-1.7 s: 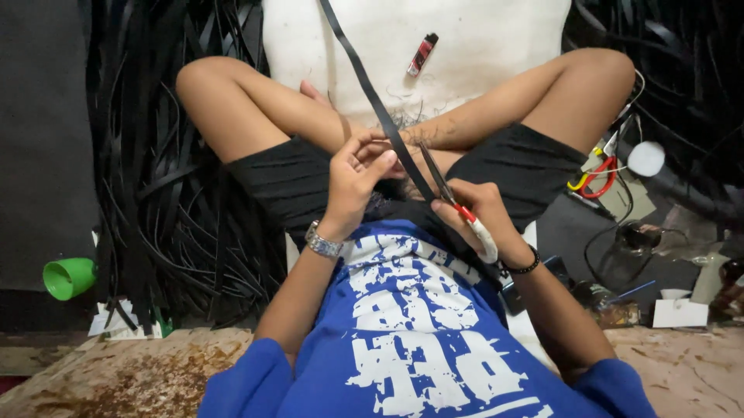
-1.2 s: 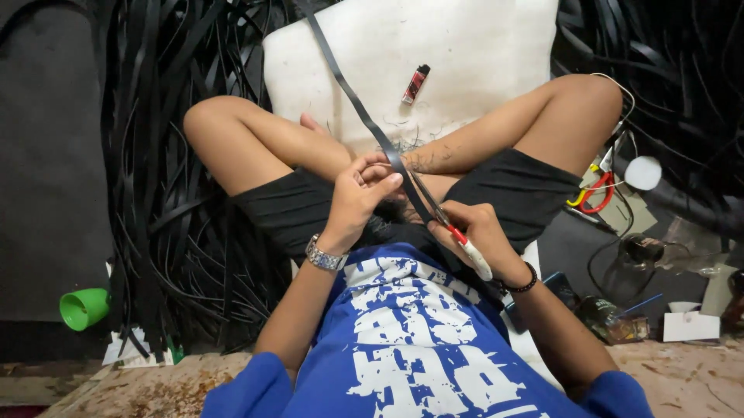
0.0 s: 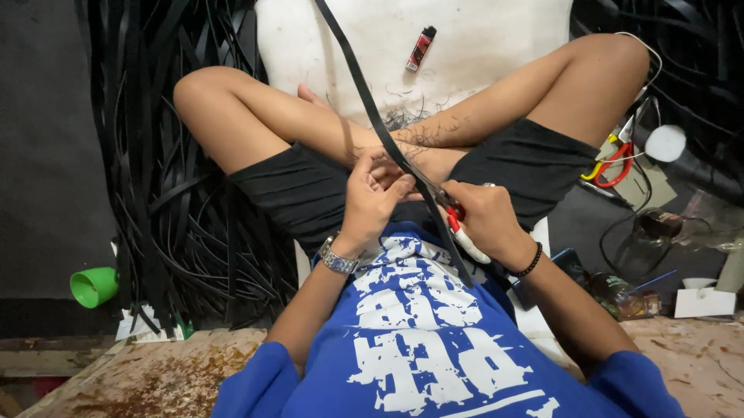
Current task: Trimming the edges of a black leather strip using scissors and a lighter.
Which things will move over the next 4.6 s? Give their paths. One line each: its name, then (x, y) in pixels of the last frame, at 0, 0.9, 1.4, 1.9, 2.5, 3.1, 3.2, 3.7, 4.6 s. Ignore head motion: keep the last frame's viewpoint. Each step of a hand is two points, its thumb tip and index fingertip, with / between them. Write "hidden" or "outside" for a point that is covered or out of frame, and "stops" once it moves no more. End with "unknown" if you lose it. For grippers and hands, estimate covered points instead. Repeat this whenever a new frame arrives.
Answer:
black leather strip: (400, 159) (391, 157) (395, 165) (398, 171) (388, 161) (396, 169) (397, 170) (404, 177) (392, 166)
scissors with red and white wrapped handles: (450, 214) (475, 206) (448, 218) (446, 217) (467, 202) (447, 215) (446, 215) (459, 204) (441, 212)
left hand: (408, 177)/(394, 154) (392, 163)/(379, 141) (402, 174)/(387, 155) (408, 183)/(393, 161) (389, 167)/(376, 146) (402, 181)/(384, 157) (406, 185)/(387, 160) (410, 189)/(392, 163) (392, 171)/(377, 152)
right hand: (435, 209)/(450, 206) (452, 210)/(453, 212) (432, 213)/(444, 207) (432, 209)/(449, 207) (440, 206)/(446, 213) (437, 214)/(449, 208) (434, 215)/(447, 208) (435, 199)/(441, 208) (425, 208)/(442, 205)

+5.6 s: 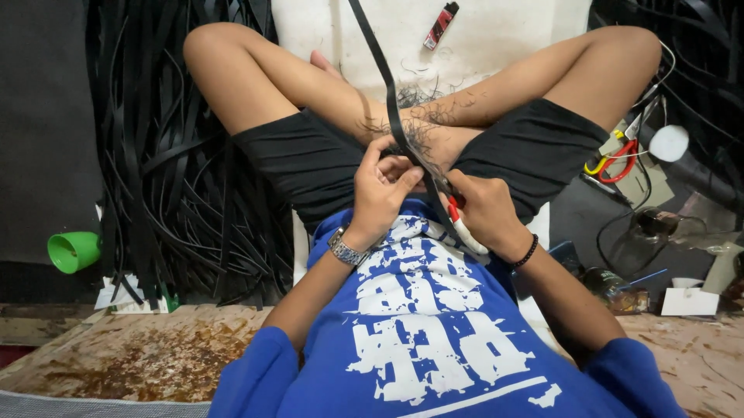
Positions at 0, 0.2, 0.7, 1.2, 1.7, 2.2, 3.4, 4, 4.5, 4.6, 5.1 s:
black leather strip: (416, 163) (417, 163) (419, 164) (401, 148) (414, 161) (417, 167) (414, 161) (420, 167) (414, 161) (415, 162) (420, 165)
scissors with red and white wrapped handles: (450, 203) (450, 204) (467, 202) (464, 214) (455, 208) (477, 202) (455, 208) (453, 207) (476, 200) (481, 198) (454, 206)
left hand: (419, 170)/(399, 135) (420, 171)/(400, 137) (415, 167)/(401, 140) (392, 142)/(384, 126) (412, 164)/(406, 148) (410, 166)/(405, 153) (411, 163)/(401, 144) (418, 173)/(410, 154) (400, 148)/(391, 123) (396, 144)/(384, 117) (413, 164)/(396, 135)
right hand: (435, 200)/(451, 192) (437, 201)/(450, 192) (440, 198)/(446, 201) (449, 213)/(459, 211) (441, 201)/(457, 201) (450, 195)/(455, 199) (441, 202)/(459, 201) (440, 198)/(456, 198) (448, 197)/(456, 209) (457, 194)/(464, 207) (446, 202)/(458, 198)

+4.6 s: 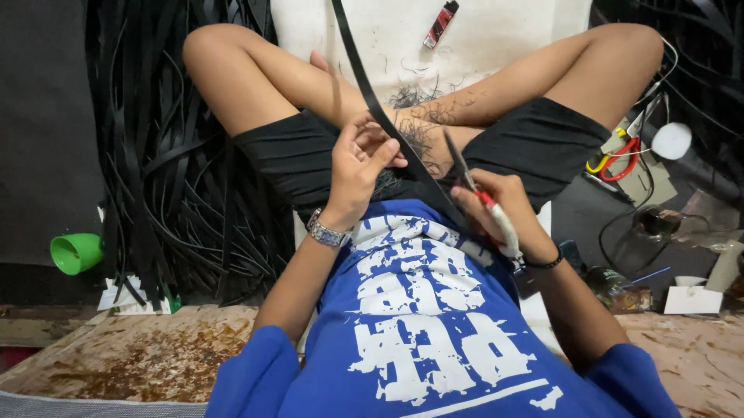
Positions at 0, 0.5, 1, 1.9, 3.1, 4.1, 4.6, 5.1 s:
black leather strip: (413, 160) (418, 164) (422, 170) (420, 167) (423, 171) (429, 176) stops
scissors with red and white wrapped handles: (479, 195) (453, 204) (451, 205) (453, 205) (482, 195) (451, 199) stops
left hand: (394, 142)/(382, 116) (411, 162)/(394, 133) (415, 172)/(398, 142) (409, 161)/(391, 129) (400, 150)/(385, 118) (415, 169)/(396, 136) (420, 174)/(401, 139) (407, 159)/(398, 130)
right hand: (455, 192)/(462, 205) (444, 200)/(457, 196) (439, 202)/(454, 198) (435, 199)/(456, 199) (453, 195)/(459, 202) (442, 194)/(451, 188) (444, 188)/(447, 184) (427, 192)/(437, 192)

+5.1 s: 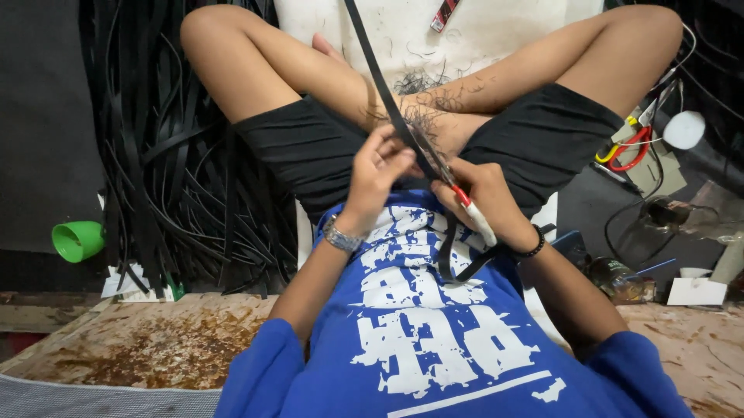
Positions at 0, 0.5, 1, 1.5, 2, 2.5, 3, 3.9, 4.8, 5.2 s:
black leather strip: (430, 172) (437, 177) (435, 181) (443, 186) (449, 181) (441, 187) (439, 193) (437, 199) (447, 198) (443, 212)
scissors with red and white wrapped handles: (457, 190) (457, 196) (451, 196) (474, 180) (481, 189) (457, 196) (453, 199) (450, 194) (479, 176) (457, 192)
left hand: (411, 153)/(402, 124) (399, 144)/(384, 116) (411, 156)/(394, 128) (422, 163)/(405, 131) (393, 130)/(380, 99) (397, 142)/(379, 117) (395, 148)/(376, 123) (414, 162)/(394, 130) (406, 140)/(394, 110) (402, 139)/(381, 112)
right hand: (431, 188)/(441, 188) (453, 195)/(454, 182) (445, 188)/(454, 183) (444, 171)/(456, 182) (466, 180)/(464, 175) (441, 198)/(457, 186) (438, 195)/(454, 190) (435, 191)/(455, 183) (449, 173)/(457, 181) (439, 187)/(449, 171)

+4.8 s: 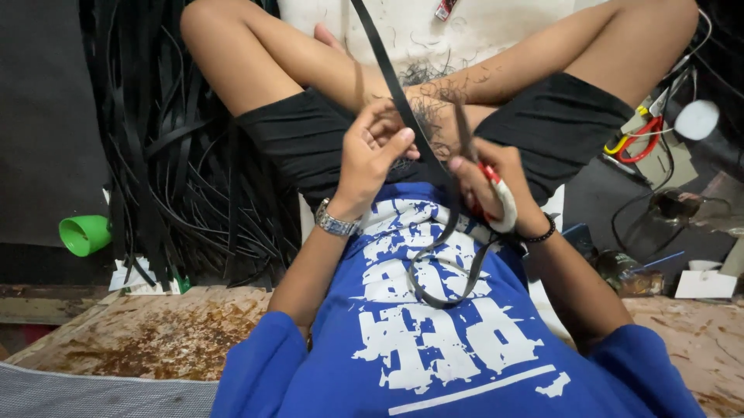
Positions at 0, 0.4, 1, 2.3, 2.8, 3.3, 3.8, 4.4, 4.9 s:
black leather strip: (450, 192) (446, 206) (446, 213) (453, 212) (455, 212) (465, 218) (466, 222) stops
scissors with red and white wrapped handles: (482, 170) (460, 186) (453, 183) (459, 183) (470, 176) (458, 176) (455, 181) (456, 178) (469, 176)
left hand: (408, 133)/(396, 103) (404, 132)/(382, 105) (410, 137)/(393, 107) (421, 151)/(403, 118) (406, 122)/(397, 90) (415, 130)/(397, 99) (413, 140)/(396, 106) (419, 147)/(402, 111) (413, 136)/(400, 100)
right hand: (451, 166)/(460, 174) (442, 181)/(452, 165) (438, 176)/(454, 168) (446, 174)/(462, 174) (446, 163)/(448, 167) (445, 171)/(457, 164) (449, 171)/(456, 166) (443, 165)/(458, 164) (441, 172)/(446, 177)

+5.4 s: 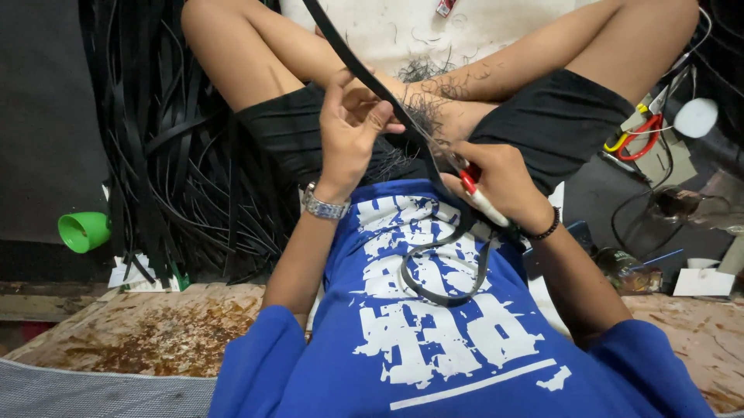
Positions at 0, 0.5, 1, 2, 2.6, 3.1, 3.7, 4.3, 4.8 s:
black leather strip: (465, 221) (465, 222) (465, 225) (464, 225) (453, 209) stops
left hand: (390, 109)/(369, 66) (416, 126)/(399, 88) (428, 142)/(407, 105) (398, 109)/(398, 96) (393, 111)/(375, 93) (407, 121)/(390, 101) (425, 141)/(413, 106) (431, 148)/(416, 115) (393, 113)/(375, 80)
right hand: (447, 178)/(458, 167) (444, 162)/(456, 157) (441, 155)/(456, 159) (440, 164)/(451, 181) (429, 168)/(446, 163) (438, 164)/(453, 161) (438, 156)/(455, 155) (433, 154)/(444, 158) (443, 159)/(453, 145)

